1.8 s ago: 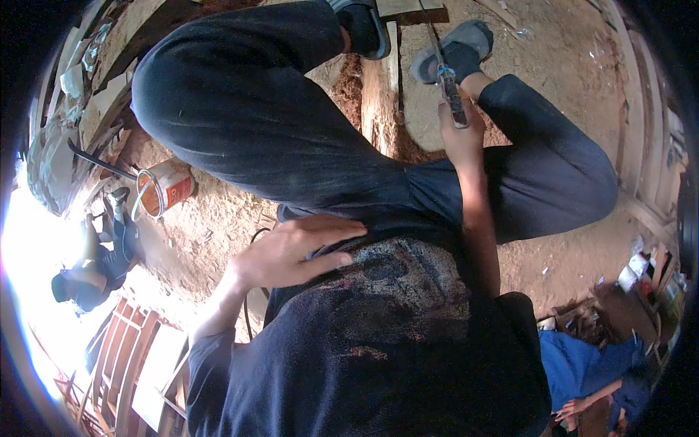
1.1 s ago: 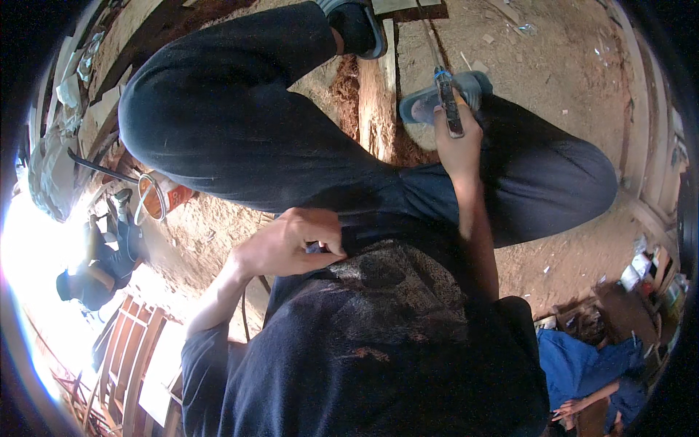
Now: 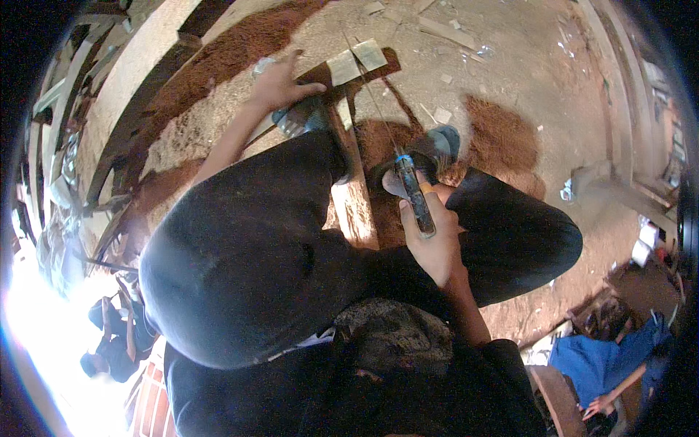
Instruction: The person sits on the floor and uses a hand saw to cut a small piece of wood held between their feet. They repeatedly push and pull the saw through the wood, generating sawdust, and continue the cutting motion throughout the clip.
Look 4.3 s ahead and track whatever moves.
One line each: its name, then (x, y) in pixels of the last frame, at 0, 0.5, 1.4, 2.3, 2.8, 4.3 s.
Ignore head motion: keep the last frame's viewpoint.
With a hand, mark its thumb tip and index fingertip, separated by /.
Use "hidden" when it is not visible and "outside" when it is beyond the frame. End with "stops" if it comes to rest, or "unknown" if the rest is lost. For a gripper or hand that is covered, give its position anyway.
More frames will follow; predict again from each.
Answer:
hand saw with blue and black handle: (402, 158) (396, 163) (409, 203) (413, 193) (406, 184) (410, 185)
left hand: (320, 86)/(297, 51) (349, 91)/(331, 63) (339, 92)/(325, 64) (347, 93)/(333, 62) (347, 90)/(330, 61) (342, 90)/(332, 61)
right hand: (403, 206)/(417, 176) (406, 214)/(414, 180) (408, 259)/(425, 219) (412, 243)/(429, 209) (410, 237)/(425, 202) (403, 230)/(420, 197)

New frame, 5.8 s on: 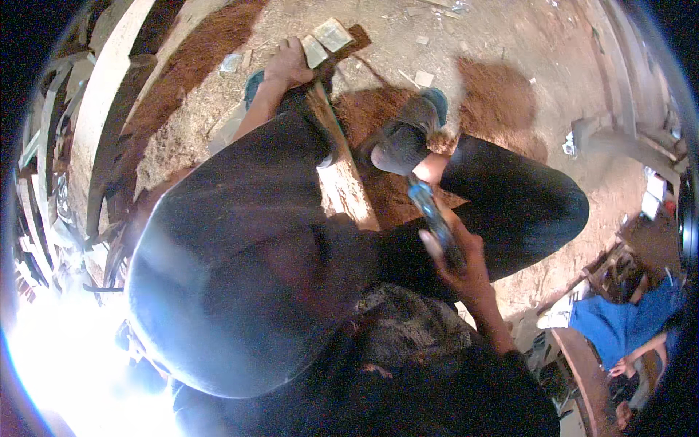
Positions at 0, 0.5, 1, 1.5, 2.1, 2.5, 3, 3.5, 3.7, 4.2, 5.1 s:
hand saw with blue and black handle: (416, 187) (409, 141) (399, 142) (395, 132) (390, 151) (399, 162) (414, 189) (393, 156) (402, 159) (399, 165) (404, 171)
left hand: (311, 68)/(295, 43) (326, 82)/(317, 65) (321, 78)/(299, 53) (317, 69)/(304, 50) (324, 65)/(304, 50) (323, 65)/(307, 50) (324, 65)/(304, 47) (321, 74)/(299, 55) (356, 162)/(347, 140) (319, 301)/(338, 258) (332, 74)/(310, 54)
right hand: (418, 221)/(429, 185) (424, 197)/(431, 162) (413, 192)/(419, 157) (402, 191)/(411, 156) (410, 217)/(422, 174) (411, 211)/(417, 173) (415, 235)/(430, 193) (407, 206)/(420, 174) (412, 205)/(426, 175) (411, 210)/(419, 197) (406, 224)/(422, 189)

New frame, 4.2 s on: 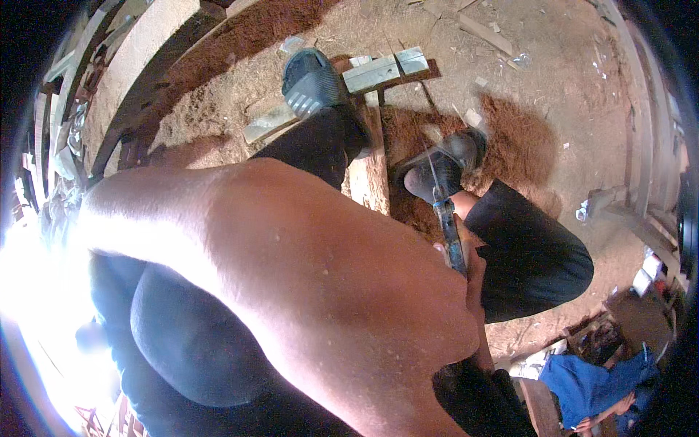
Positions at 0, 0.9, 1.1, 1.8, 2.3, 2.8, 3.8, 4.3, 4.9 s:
hand saw with blue and black handle: (440, 201) (445, 209) (435, 180) (420, 183) (423, 183) (420, 183) (422, 187) stops
left hand: (370, 323)/(390, 283) (390, 91)/(375, 64) (384, 85)/(368, 60) (385, 83)/(369, 57) (381, 82)/(374, 59) (402, 62)/(385, 58) (405, 66)/(390, 62) stops
right hand: (440, 246)/(450, 235) (434, 258)/(456, 229) (431, 231)/(442, 212) (433, 210)/(422, 204) (415, 241)/(434, 207) (459, 204)/(460, 188) (436, 186)/(443, 171) (432, 178)/(438, 176) (436, 176)/(443, 173)

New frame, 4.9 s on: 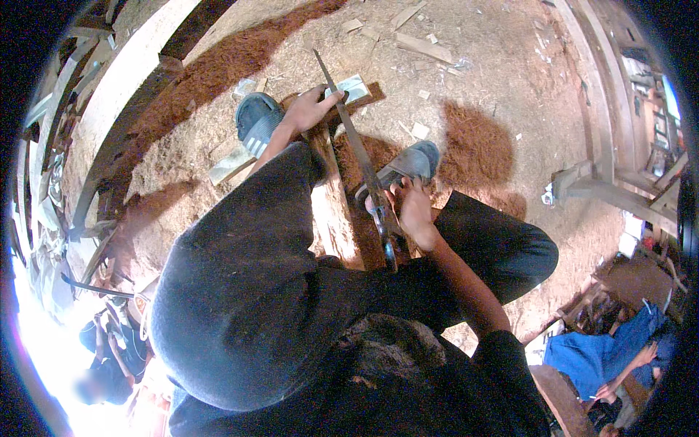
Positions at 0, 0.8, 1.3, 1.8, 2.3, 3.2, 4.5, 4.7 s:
hand saw with blue and black handle: (379, 205) (378, 206) (378, 206) (376, 207) (375, 205) (394, 219) (387, 219) (381, 225)
right hand: (388, 192)/(395, 187) (389, 195)/(393, 183) (388, 194)/(393, 184) (386, 194)/(397, 190) (391, 187)/(401, 192) (394, 269)/(402, 262) (391, 272)/(406, 237) (381, 271)/(397, 232)

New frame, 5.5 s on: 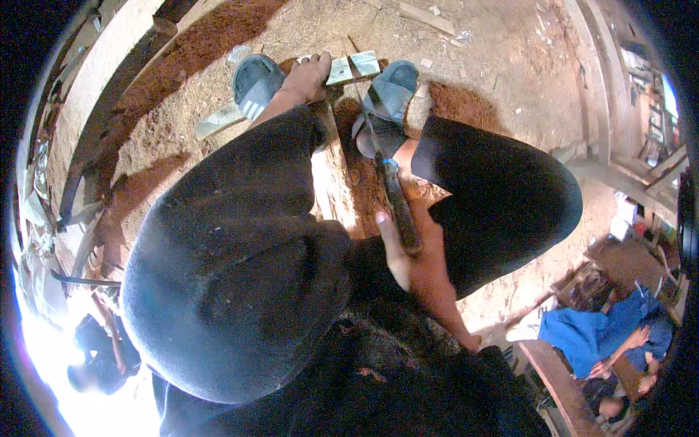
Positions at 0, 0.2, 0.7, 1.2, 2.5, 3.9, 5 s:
hand saw with blue and black handle: (388, 165) (393, 168) (395, 188) (405, 201) (401, 191) (405, 155) (417, 119)
left hand: (322, 88)/(322, 62) (326, 90)/(326, 62) (324, 83)/(324, 59) (327, 77)/(323, 55) (318, 79)/(318, 58) (334, 92)/(337, 70) (339, 80)/(323, 47)
right hand: (382, 217)/(399, 185) (387, 221)/(406, 191) (392, 240)/(407, 208) (404, 247)/(418, 219) (397, 241)/(411, 210) (419, 201)/(429, 169) (429, 159)/(439, 134)

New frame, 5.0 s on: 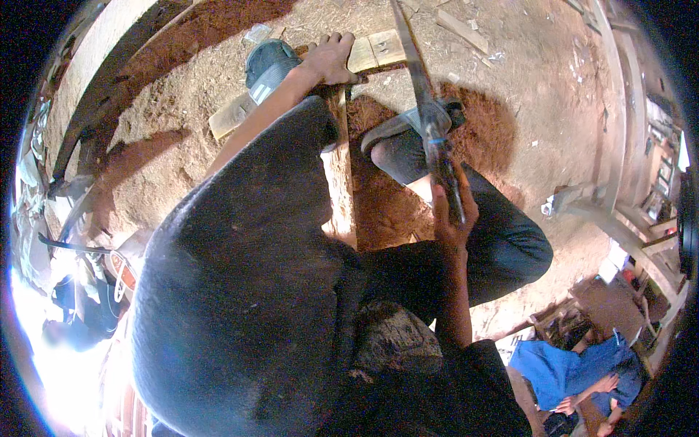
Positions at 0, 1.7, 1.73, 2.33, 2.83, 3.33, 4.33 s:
hand saw with blue and black handle: (435, 141) (402, 156) (399, 144) (394, 145) (400, 158) (394, 116) (390, 142)
small flat piece of wood: (362, 54) (359, 61) (361, 61) (361, 61) (366, 56) (368, 51) (349, 44)
left hand: (359, 80)/(348, 41) (343, 78)/(342, 46) (346, 78)/(346, 46) (342, 79)/(349, 44) (354, 81)/(354, 45) (360, 76)/(352, 36) (336, 63)/(337, 30)
right hand: (439, 186)/(453, 161) (394, 190)/(407, 164) (393, 186)/(406, 161) (387, 201)/(398, 176) (397, 200)/(409, 178) (390, 157)/(390, 158) (384, 188)/(402, 159)

